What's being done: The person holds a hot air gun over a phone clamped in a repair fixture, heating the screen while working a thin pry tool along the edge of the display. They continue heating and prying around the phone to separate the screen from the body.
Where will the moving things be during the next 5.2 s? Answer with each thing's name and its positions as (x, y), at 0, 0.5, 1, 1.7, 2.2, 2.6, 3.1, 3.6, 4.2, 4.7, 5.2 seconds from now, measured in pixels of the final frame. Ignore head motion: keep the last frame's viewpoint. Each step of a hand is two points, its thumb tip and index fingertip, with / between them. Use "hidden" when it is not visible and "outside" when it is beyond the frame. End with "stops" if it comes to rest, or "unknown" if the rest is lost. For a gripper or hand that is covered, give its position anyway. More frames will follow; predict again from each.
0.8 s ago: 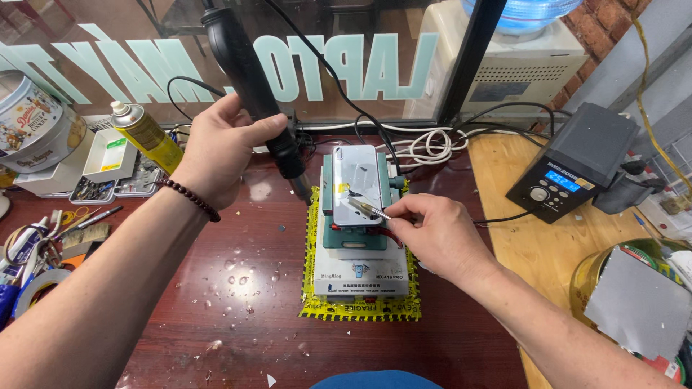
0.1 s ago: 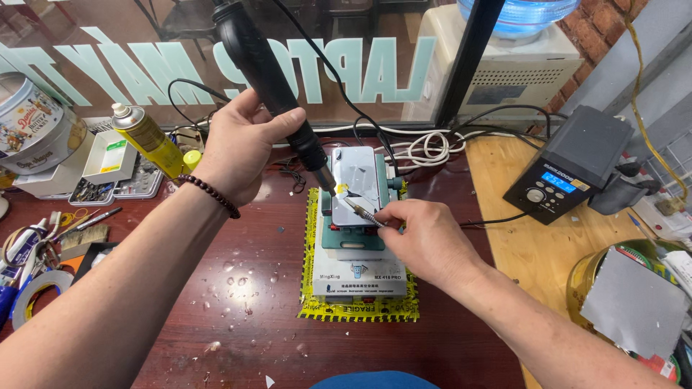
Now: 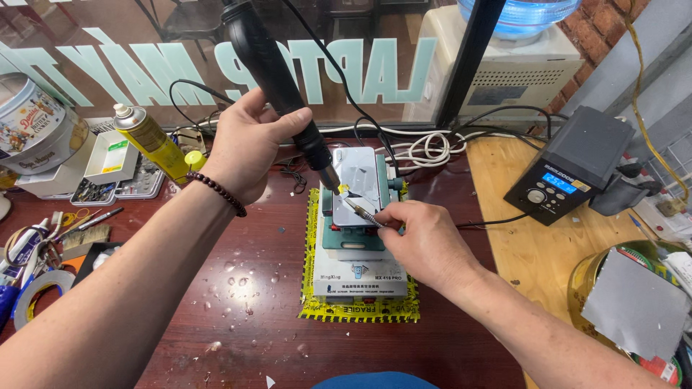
black hot air gun: (278, 86) (285, 88) (285, 87) (284, 85) (247, 105) (238, 115) (239, 114) (252, 111) (246, 121) (247, 129) (246, 133)
thin metal pry tool: (368, 215) (366, 216) (364, 213) (366, 211) (362, 208) (345, 217) (367, 216) (388, 214) (402, 209) (428, 184) (418, 230)
left hand: (305, 115)/(301, 95) (313, 117)/(307, 95) (313, 119)/(308, 99) (310, 116)/(307, 94) (273, 134)/(271, 116) (265, 145)/(261, 130) (268, 143)/(264, 127) (278, 143)/(274, 128) (273, 152)/(269, 135) (276, 158)/(272, 144) (274, 162)/(269, 146)
right hand: (384, 230)/(378, 221) (380, 229)/(376, 222) (379, 226)/(379, 219) (379, 224)/(376, 223) (377, 221)/(375, 213) (362, 228)/(359, 224) (382, 228)/(383, 224) (406, 228)/(406, 225) (409, 219)/(411, 215) (406, 192)/(409, 196) (396, 249)/(409, 250)

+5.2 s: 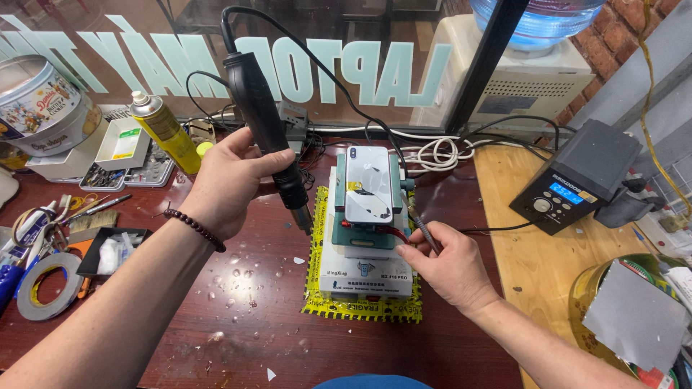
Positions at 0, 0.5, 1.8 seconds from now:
thin metal pry tool: (424, 231) (415, 225) (388, 203)
right hand: (402, 249)/(414, 251) (398, 250)/(414, 245) (375, 220)/(389, 226)

